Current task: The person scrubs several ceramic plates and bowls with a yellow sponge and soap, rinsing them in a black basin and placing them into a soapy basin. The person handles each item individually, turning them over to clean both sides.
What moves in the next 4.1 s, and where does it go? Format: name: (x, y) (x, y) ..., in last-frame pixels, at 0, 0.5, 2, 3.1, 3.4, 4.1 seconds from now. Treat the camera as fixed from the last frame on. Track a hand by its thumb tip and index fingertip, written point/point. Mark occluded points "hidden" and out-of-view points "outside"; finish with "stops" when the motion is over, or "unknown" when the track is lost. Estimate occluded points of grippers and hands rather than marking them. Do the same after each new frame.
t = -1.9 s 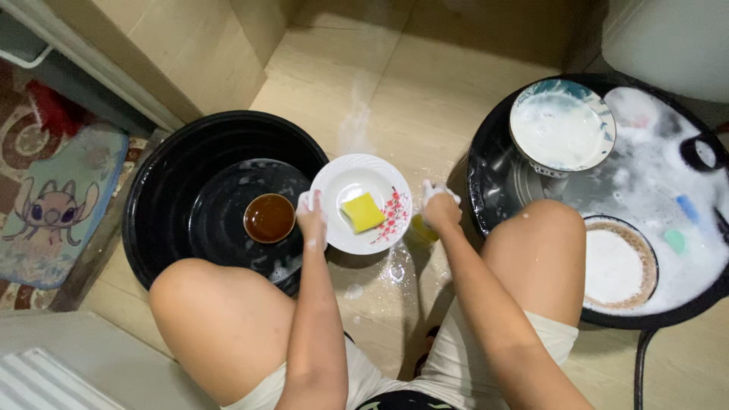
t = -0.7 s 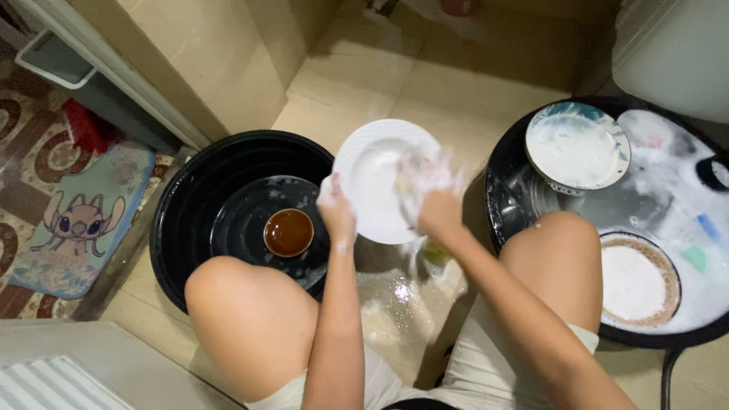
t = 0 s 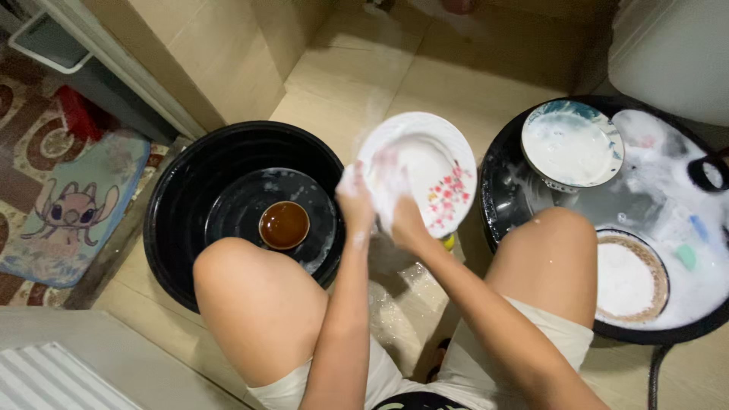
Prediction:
white bowl with red flower pattern: (416, 175) (413, 174) (426, 191) (431, 206) (433, 214) (402, 172)
yellow sponge: (387, 182) (387, 202) (463, 126) (417, 153) (440, 146) (395, 200)
left hand: (359, 164)/(366, 173) (357, 160)/(365, 165) (404, 184)/(399, 179) (399, 190)/(400, 186) (410, 193)/(409, 186) (355, 168)/(356, 180)
right hand: (386, 198)/(382, 169) (383, 201)/(385, 173) (452, 117)/(447, 120) (413, 144)/(411, 137) (428, 138)/(426, 133) (392, 203)/(393, 202)

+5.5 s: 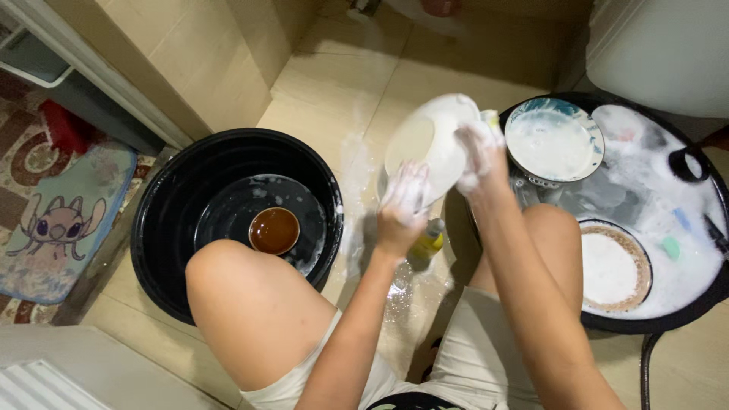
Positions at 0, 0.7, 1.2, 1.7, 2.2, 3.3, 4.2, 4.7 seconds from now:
white bowl with red flower pattern: (431, 149) (426, 186) (412, 187) (413, 193) (392, 170) (394, 173) (395, 171) (416, 200)
yellow sponge: (487, 125) (423, 122) (388, 170) (422, 128) (391, 179) (447, 149) (446, 154) (407, 144)
left hand: (428, 200)/(422, 168) (362, 162)/(376, 189) (351, 168)/(379, 187) (361, 167)/(371, 197) (330, 159)/(357, 167) (329, 160)/(352, 157) (328, 164)/(351, 173) (349, 171)/(370, 196)
right hand: (463, 123)/(466, 117) (409, 147)/(421, 127) (388, 174)/(385, 148) (404, 147)/(412, 127) (364, 195)/(374, 169) (439, 135)/(459, 107) (434, 153)/(457, 121) (391, 157)/(402, 116)

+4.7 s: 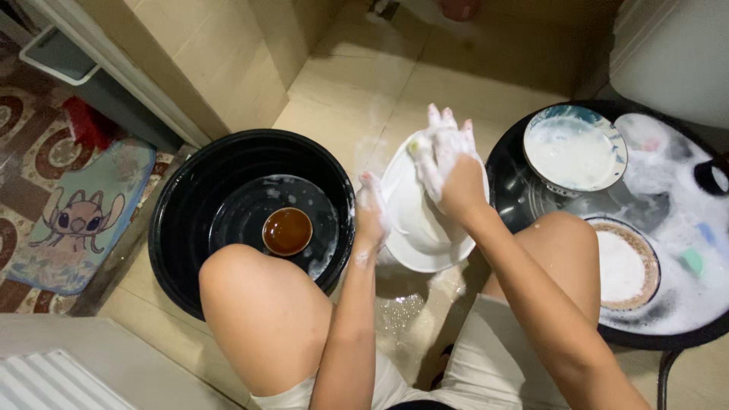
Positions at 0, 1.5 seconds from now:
white bowl with red flower pattern: (431, 205) (432, 158)
yellow sponge: (424, 149) (503, 144)
left hand: (364, 175)/(384, 200) (361, 153)/(382, 175)
right hand: (407, 162)/(419, 121) (480, 140)/(503, 134)

